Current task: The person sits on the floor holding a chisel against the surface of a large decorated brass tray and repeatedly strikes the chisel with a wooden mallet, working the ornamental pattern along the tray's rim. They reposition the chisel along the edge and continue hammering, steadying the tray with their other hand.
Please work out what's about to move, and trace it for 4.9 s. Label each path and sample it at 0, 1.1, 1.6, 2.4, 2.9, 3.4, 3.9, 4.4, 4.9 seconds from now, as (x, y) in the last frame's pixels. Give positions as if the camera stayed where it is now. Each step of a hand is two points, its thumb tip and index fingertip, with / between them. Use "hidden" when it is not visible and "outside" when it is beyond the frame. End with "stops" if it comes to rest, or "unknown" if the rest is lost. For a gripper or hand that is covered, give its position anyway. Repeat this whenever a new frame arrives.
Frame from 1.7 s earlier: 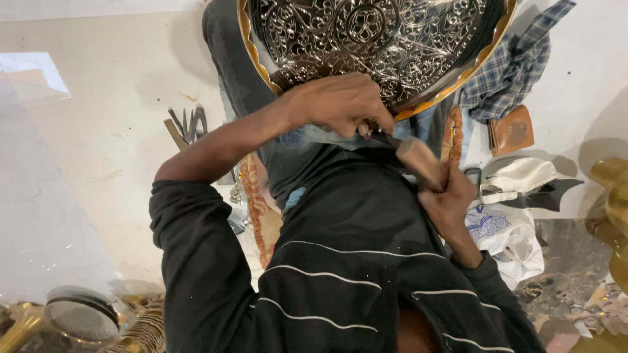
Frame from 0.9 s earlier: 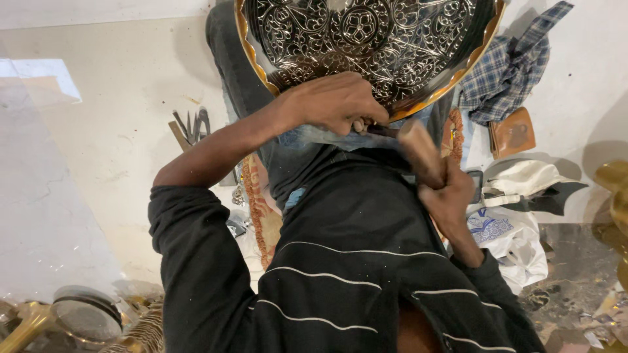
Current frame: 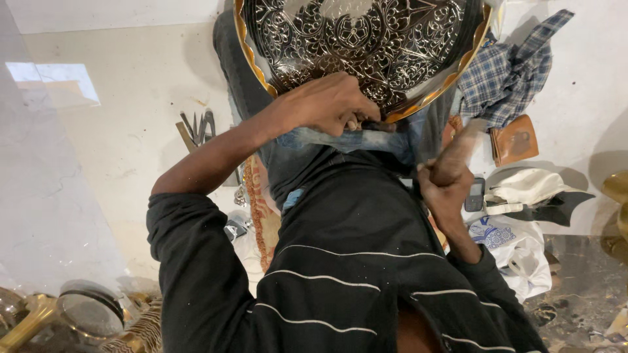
engraved round brass tray: (357, 24) (357, 24) (357, 24) (357, 24) (357, 24) (367, 20) (374, 8) (382, 8) (360, 28)
small metal chisel: (371, 125) (368, 112) (365, 110) (363, 110) (363, 110) (361, 144) (357, 157) (386, 150) (365, 73)
wooden mallet stick: (452, 162) (422, 136) (458, 135) (448, 136) (419, 135) (513, 67) (520, 26) (502, 47) (534, 142)
left hand: (344, 116)/(378, 116) (348, 118)/(374, 108) (343, 116)/(363, 105) (347, 117)/(361, 108) (346, 116)/(361, 106) (357, 156)/(371, 143) (350, 161)/(357, 170) (385, 159)/(392, 142) (359, 96)/(370, 72)
right hand: (423, 176)/(434, 157) (424, 165)/(426, 153) (424, 159)/(430, 152) (419, 160)/(426, 150) (423, 165)/(432, 151) (453, 95)/(471, 81) (476, 57)/(501, 29) (458, 69)/(471, 56) (464, 111)/(497, 109)

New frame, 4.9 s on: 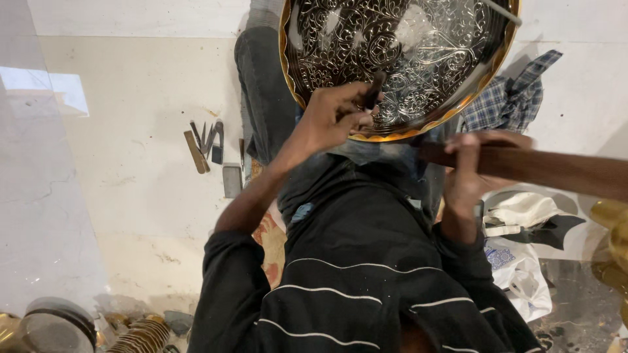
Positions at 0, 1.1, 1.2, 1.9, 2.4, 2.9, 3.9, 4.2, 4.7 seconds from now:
small metal chisel: (372, 96) (396, 152) (394, 155) (395, 163) (392, 164) (390, 164) (379, 160) (376, 157) (373, 151)
wooden mallet stick: (530, 167) (453, 180) (444, 182) (456, 208) (454, 219) (443, 205) (441, 202) (421, 194) (446, 185)
left hand: (366, 117)/(377, 95) (375, 146)/(408, 146) (374, 148)/(406, 152) (378, 161)/(402, 159) (377, 160)/(398, 164) (372, 158)/(398, 161) (359, 145)/(384, 153) (356, 146)/(384, 152) (347, 140)/(380, 145)
right hand: (464, 136)/(495, 135) (428, 194)/(438, 193) (425, 200)/(449, 212) (442, 209)/(454, 205) (434, 208)/(442, 211) (429, 209)/(439, 195) (426, 207)/(435, 206) (422, 215)/(430, 206) (425, 201)/(431, 203)

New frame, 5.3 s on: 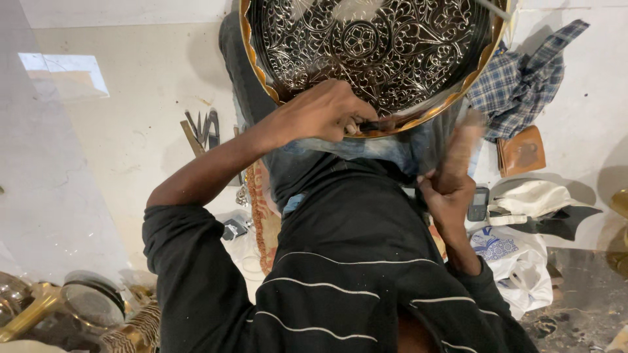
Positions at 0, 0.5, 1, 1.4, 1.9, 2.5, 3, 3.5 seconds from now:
small metal chisel: (368, 126) (368, 121) (365, 118) (365, 117) (367, 117) (369, 118) (373, 109) (401, 121)
wooden mallet stick: (457, 159) (423, 151) (453, 145) (451, 143) (426, 148) (426, 147) (435, 148) (483, 141)
left hand: (345, 123)/(368, 122) (350, 126)/(370, 116) (350, 124)/(371, 109) (352, 123)/(372, 109) (350, 124)/(369, 110) (351, 121)/(361, 113) (353, 111)/(375, 103) (379, 120)/(410, 111)

